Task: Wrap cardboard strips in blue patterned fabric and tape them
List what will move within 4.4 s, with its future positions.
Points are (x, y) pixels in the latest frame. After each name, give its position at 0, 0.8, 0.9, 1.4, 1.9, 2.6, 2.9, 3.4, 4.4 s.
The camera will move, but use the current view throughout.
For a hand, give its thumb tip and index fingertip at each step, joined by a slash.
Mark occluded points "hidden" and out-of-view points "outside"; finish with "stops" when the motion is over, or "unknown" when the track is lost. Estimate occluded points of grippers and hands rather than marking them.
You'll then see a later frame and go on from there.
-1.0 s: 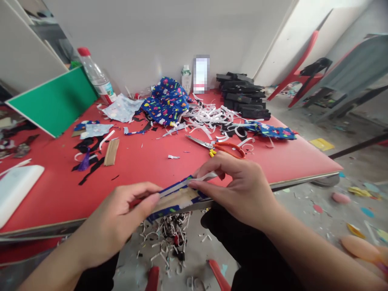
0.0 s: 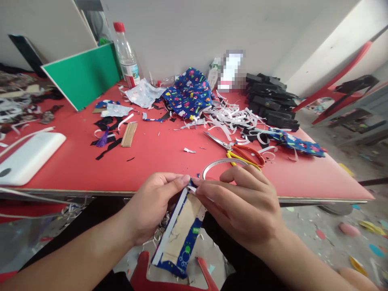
cardboard strip wrapped in blue patterned fabric: (181, 230) (194, 232) (200, 234) (203, 234) (202, 213) (202, 204) (201, 209) (197, 210) (193, 205)
thin roll of double-sided tape: (222, 173) (224, 170) (226, 166) (227, 166) (218, 171) (215, 172) (213, 173) (212, 170) (217, 171)
left hand: (191, 171)/(199, 189) (198, 173)/(202, 193) (195, 172)/(202, 188) (202, 177)/(208, 198) (202, 186)/(213, 181) (199, 187)/(196, 205) (196, 189)/(191, 210) (191, 189)/(189, 210) (182, 160)/(182, 174)
right hand: (204, 186)/(201, 197) (210, 181)/(202, 191) (211, 185)/(205, 192) (210, 186)/(203, 193) (204, 179)/(201, 185) (205, 183)/(200, 167) (199, 190)/(200, 192) (197, 190)/(197, 197) (204, 179)/(204, 147)

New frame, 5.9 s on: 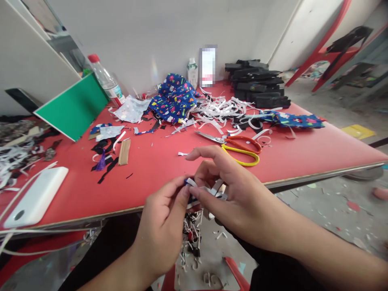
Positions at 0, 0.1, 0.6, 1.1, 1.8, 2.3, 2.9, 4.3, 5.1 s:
cardboard strip wrapped in blue patterned fabric: (194, 198) (194, 197) (194, 199) (190, 204) (194, 189) (190, 181) (191, 176) (201, 226) (197, 227)
thin roll of double-sided tape: (217, 192) (217, 193) (214, 194) (218, 191) (224, 187) (236, 176) (244, 169) (231, 196) hidden
left hand: (195, 182)/(205, 176) (195, 183)/(205, 176) (197, 187)/(207, 178) (194, 182)/(205, 184) (178, 175)/(188, 173) (170, 172)/(176, 168) (159, 173)/(163, 167) (205, 206)/(208, 218) (206, 196)/(213, 199)
right hand: (197, 188)/(186, 160) (199, 186)/(186, 160) (199, 186)/(181, 162) (197, 189)/(179, 169) (200, 174)/(205, 181) (208, 170)/(209, 163) (218, 161)/(225, 161) (201, 197)/(205, 201) (207, 187)/(199, 189)

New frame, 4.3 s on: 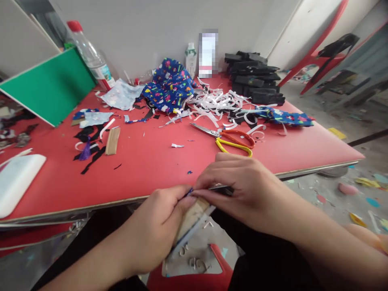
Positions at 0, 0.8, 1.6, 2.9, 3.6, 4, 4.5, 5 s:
cardboard strip wrapped in blue patterned fabric: (191, 220) (187, 220) (184, 196) (182, 201) (188, 217) (182, 223) (183, 219) (180, 209)
thin roll of double-sided tape: (223, 189) hidden hidden hidden hidden hidden (215, 202) (208, 198)
left hand: (196, 200)/(199, 211) (198, 189)/(204, 193) (192, 187)/(198, 189) (188, 187)/(197, 185) (194, 186)/(199, 185) (193, 189)/(200, 192) (190, 192)/(191, 207) (185, 192)/(189, 207)
right hand: (193, 190)/(196, 194) (199, 180)/(190, 182) (190, 193)/(194, 185) (188, 184)/(185, 185) (191, 180)/(195, 186) (189, 184)/(189, 186) (189, 183)/(187, 188) (187, 189)/(184, 189)

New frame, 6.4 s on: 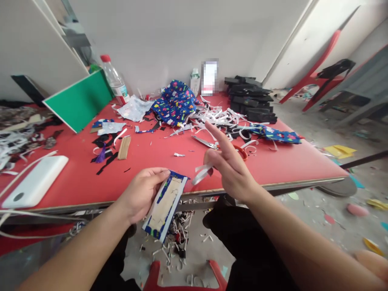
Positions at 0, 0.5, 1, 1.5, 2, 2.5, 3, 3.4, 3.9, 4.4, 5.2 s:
cardboard strip wrapped in blue patterned fabric: (165, 205) (174, 169) (191, 170) (190, 175) (189, 165) (186, 158) (173, 169) (164, 173) (158, 166) (176, 153) (189, 161)
thin roll of double-sided tape: (205, 173) (192, 146) stops
left hand: (174, 172)/(177, 178) (175, 140)/(171, 147) (183, 139)/(178, 163) (185, 147)/(178, 166) (175, 139)/(172, 162) (168, 137)/(166, 160) (168, 141)/(159, 160) (166, 153)/(161, 142) (150, 145)/(150, 133) (166, 159)/(178, 148) (182, 151)/(185, 156)
right hand: (208, 151)/(205, 122) (187, 147)/(185, 147) (193, 143)/(200, 162) (193, 143)/(198, 163) (189, 144)/(188, 153) (185, 147)/(201, 166) (186, 151)/(188, 169) (183, 166)/(181, 168) (163, 184)/(167, 171) (181, 155)/(181, 142) (191, 154)/(181, 153)

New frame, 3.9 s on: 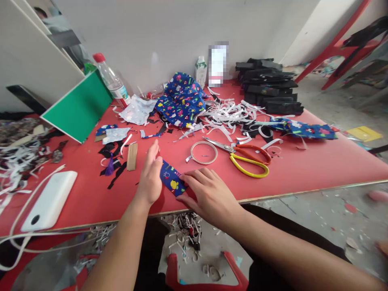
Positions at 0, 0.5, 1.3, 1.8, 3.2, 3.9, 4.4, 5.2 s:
cardboard strip wrapped in blue patterned fabric: (171, 178) (190, 166) (207, 181) (209, 187) (209, 190) (208, 193) (181, 165) (217, 159)
left hand: (160, 156)/(159, 140) (180, 172)/(193, 158) (201, 168)/(204, 171) (202, 172)/(208, 175) (201, 170)/(204, 184) (202, 170)/(201, 186) (152, 149)/(155, 159) (172, 161)/(190, 170)
right hand: (179, 198)/(181, 182) (198, 169)/(196, 153) (212, 170)/(200, 171) (211, 175)/(202, 172) (210, 178)/(203, 180) (205, 178)/(204, 180) (240, 145)/(240, 148) (235, 140)/(222, 142)

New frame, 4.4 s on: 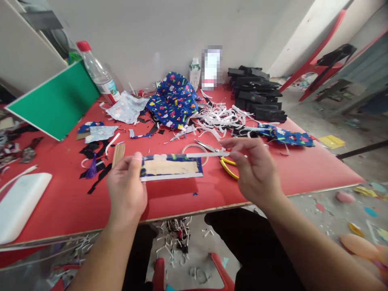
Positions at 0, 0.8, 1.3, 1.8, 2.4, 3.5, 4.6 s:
cardboard strip wrapped in blue patterned fabric: (171, 167) (208, 163) (200, 190) (203, 195) (206, 197) (161, 178) (165, 178)
left hand: (139, 151)/(142, 162) (160, 165)/(180, 175) (192, 179)/(199, 179) (194, 182)/(202, 182) (196, 185)/(201, 186) unknown
right hand: (230, 150)/(231, 153) (226, 145)/(212, 146) (200, 180)/(193, 177) (204, 181)/(194, 183) (201, 180)/(200, 185) (248, 141)/(244, 141) (191, 170)/(190, 162)

